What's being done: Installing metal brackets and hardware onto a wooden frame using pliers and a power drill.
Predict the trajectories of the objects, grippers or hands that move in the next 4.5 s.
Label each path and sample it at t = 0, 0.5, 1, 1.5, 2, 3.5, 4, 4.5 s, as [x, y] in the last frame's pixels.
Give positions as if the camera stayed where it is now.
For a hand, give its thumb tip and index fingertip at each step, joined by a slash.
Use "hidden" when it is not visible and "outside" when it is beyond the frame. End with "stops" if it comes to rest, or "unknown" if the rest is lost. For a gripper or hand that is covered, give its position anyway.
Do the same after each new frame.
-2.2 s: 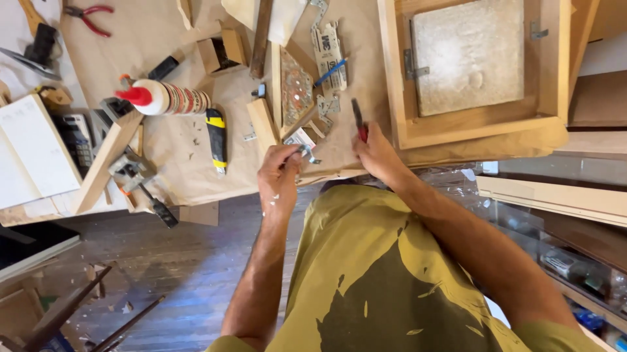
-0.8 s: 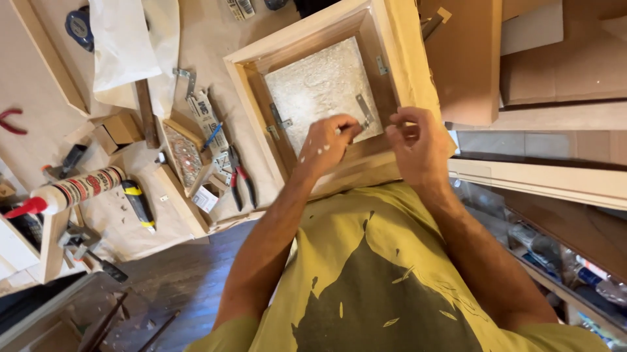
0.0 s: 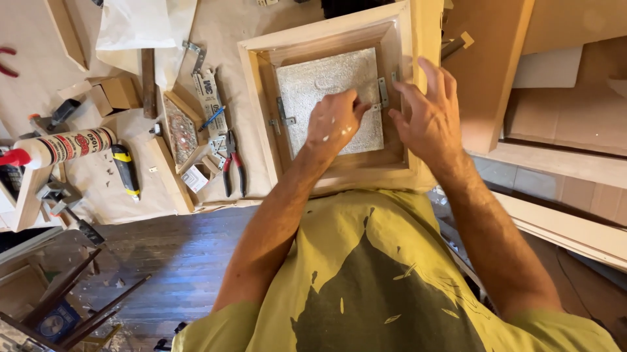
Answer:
left hand: [375, 106]/[357, 111] [374, 109]/[376, 108] [375, 107]/[374, 111] [380, 110]/[375, 108] [382, 111]/[375, 107] [198, 192]/[194, 193] [124, 181]/[122, 176] [115, 190]/[119, 185]
right hand: [393, 112]/[399, 83] [393, 112]/[388, 81] [389, 111]/[391, 78] [400, 109]/[390, 82] [391, 110]/[391, 80] [431, 39]/[433, 36] unknown

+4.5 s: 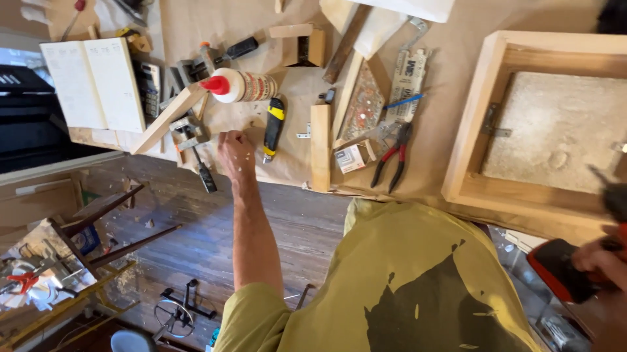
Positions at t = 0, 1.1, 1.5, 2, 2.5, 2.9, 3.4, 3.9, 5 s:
metal T-shaped bracket: [622, 148] [622, 148] [622, 148] [622, 148] [622, 148] [610, 131] stops
orange and black cordless drill: [598, 235] [610, 269] [624, 279] [611, 281] outside outside outside outside outside
small screw: hidden [542, 200] [561, 205] [534, 213] hidden hidden hidden hidden hidden
left hand: [239, 141]/[243, 137] [542, 197]/[548, 198] [563, 202]/[566, 203] [534, 211]/[538, 212] outside [600, 114]/outside [598, 122]/outside [599, 122]/outside [602, 122]/outside
right hand: [595, 251]/[602, 232] [590, 282]/[595, 261] [597, 289]/[603, 266] [620, 291]/[607, 264] outside outside outside outside outside

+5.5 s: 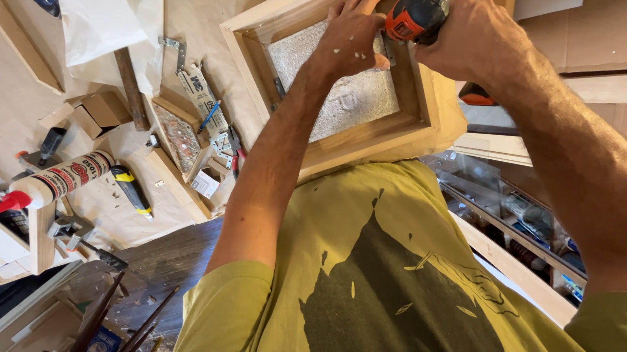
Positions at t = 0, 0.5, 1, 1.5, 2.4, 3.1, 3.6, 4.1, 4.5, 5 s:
orange and black cordless drill: [418, 21] [417, 20] [416, 20] [415, 21] [511, 54] [381, 135] [360, 154] [389, 171] [438, 170] [443, 184]
small screw: hidden hidden hidden hidden hidden hidden hidden [287, 144] [350, 131] [374, 158]
left hand: [386, 68]/[386, 33] [388, 68]/[391, 31] [388, 69]/[392, 31] [387, 71]/[390, 18] [387, 72]/[375, 24] [128, 221]/[127, 215] [119, 217]/[119, 213] [277, 145]/[277, 141] [341, 130]/[347, 130] [373, 155]/[375, 159]
right hand: [429, 48]/[434, 17] [429, 50]/[440, 31] [428, 48]/[440, 31] [426, 48]/[438, 33] [473, 85]/[477, 81] [371, 153]/[376, 169] [346, 167]/[352, 180] [365, 182]/[373, 193] [410, 173]/[415, 180] [438, 196]/[437, 176]

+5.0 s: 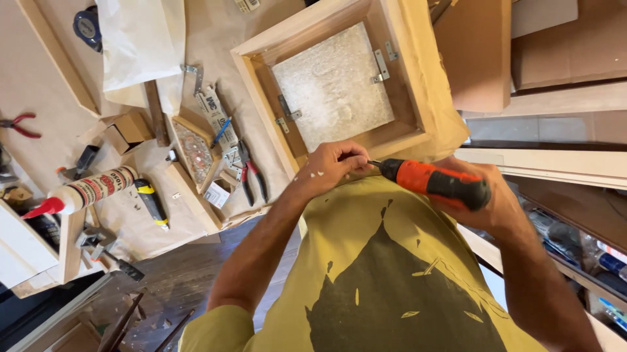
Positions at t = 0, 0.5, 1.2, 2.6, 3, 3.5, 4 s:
orange and black cordless drill: [436, 184] [438, 58] [415, 58] [403, 68] stops
left hand: [367, 158]/[370, 163] [381, 88]/[385, 70] [386, 95]/[385, 77] [389, 95]/[387, 65] stops
right hand: [431, 196]/[430, 177] [431, 89]/[455, 93] [418, 83]/[436, 84] [413, 85]/[431, 62] [413, 85]/[429, 68] stops

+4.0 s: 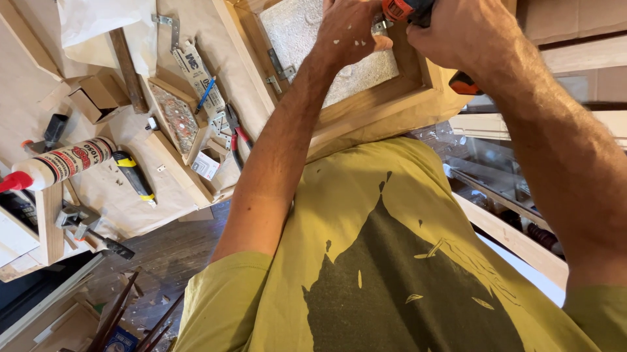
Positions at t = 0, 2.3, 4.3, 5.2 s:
orange and black cordless drill: [408, 10] [412, 10] [495, 40] outside
left hand: [387, 44]/[391, 12] [391, 47]/outside outside/[188, 1] [161, 173]/[155, 173]
right hand: [421, 28]/[439, 9] [423, 27]/[439, 3] [469, 65]/[471, 61] unknown

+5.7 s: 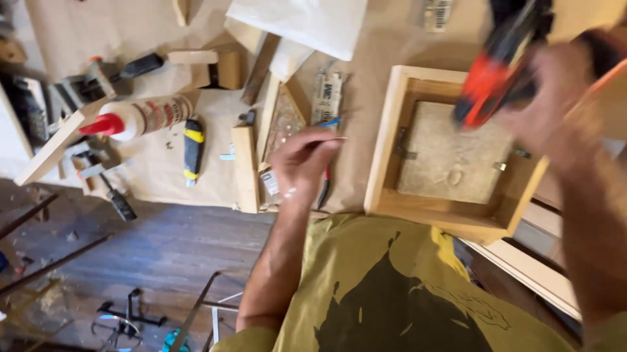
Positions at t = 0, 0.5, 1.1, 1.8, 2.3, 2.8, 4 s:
orange and black cordless drill: [500, 70] [471, 170] hidden hidden hidden hidden hidden
wooden box frame with stone tile: [458, 152] [458, 152] [458, 152] [461, 151] [444, 147] [445, 156] [478, 189]
small screw: [341, 138] [507, 135] hidden hidden hidden hidden hidden
left hand: [334, 142]/[331, 135] [502, 127]/[526, 131] [373, 151]/[368, 139] [385, 127]/[379, 116] [376, 130]/[364, 139] [374, 138]/[363, 155] [421, 192]/[381, 142]
right hand: [483, 101]/[520, 63] [489, 180]/[497, 152] unknown

